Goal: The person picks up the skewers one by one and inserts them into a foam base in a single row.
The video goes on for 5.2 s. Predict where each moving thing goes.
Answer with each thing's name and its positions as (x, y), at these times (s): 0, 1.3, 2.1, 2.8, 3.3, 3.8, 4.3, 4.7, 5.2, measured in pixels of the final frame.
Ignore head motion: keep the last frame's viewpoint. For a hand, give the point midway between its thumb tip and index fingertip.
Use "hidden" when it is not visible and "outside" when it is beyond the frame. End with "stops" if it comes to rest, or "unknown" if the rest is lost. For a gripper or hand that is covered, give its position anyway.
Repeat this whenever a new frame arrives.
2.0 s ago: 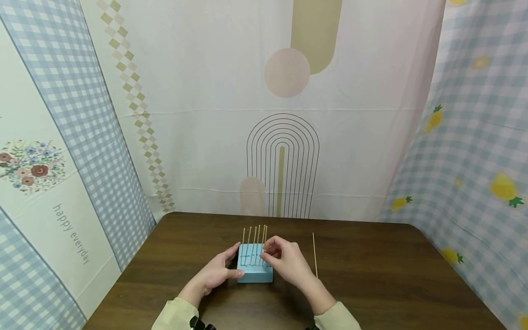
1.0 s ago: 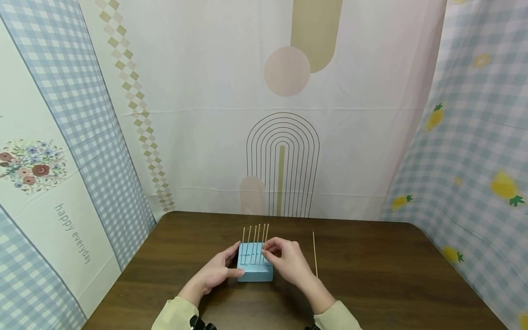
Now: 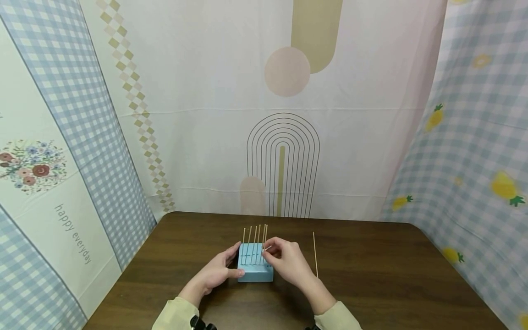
wooden skewer: (315, 257) (315, 257) (316, 257) (313, 257) (316, 255) (318, 250) (308, 241) (293, 237) (283, 233)
right hand: (264, 251) (313, 241) (315, 254) (316, 255) (318, 252) (318, 244) (308, 232) (293, 230) (280, 232)

